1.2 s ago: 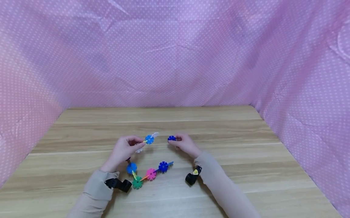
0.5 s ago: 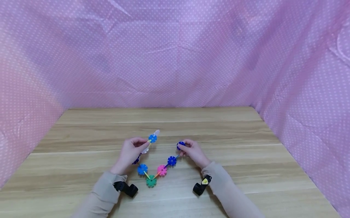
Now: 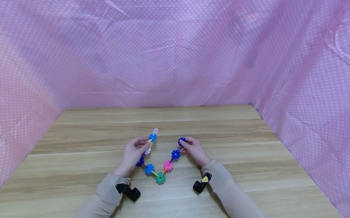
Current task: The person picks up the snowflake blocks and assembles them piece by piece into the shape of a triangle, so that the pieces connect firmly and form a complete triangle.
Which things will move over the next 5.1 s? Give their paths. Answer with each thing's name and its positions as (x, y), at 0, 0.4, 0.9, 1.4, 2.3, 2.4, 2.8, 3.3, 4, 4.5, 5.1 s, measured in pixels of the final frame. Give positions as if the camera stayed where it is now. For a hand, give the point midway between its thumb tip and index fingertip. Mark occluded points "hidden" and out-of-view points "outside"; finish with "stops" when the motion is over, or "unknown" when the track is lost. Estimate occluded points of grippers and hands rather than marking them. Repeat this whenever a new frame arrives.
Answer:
multicolored snowflake block chain: (150, 170) (167, 178) (167, 179) (172, 182) (171, 184) (171, 184) (169, 185) (168, 185) (169, 185) (173, 182) (182, 186)
dark blue snowflake block: (182, 142) (183, 139) (181, 141) (178, 143) (177, 144) (177, 144) (177, 145) (177, 145) (177, 146) (175, 144) (168, 149)
left hand: (148, 142) (158, 150) (159, 148) (169, 151) (170, 153) (170, 153) (170, 153) (170, 154) (172, 154) (170, 152) (166, 147)
right hand: (178, 143) (181, 138) (179, 139) (177, 141) (175, 143) (176, 143) (176, 144) (176, 145) (176, 146) (178, 149) (175, 151)

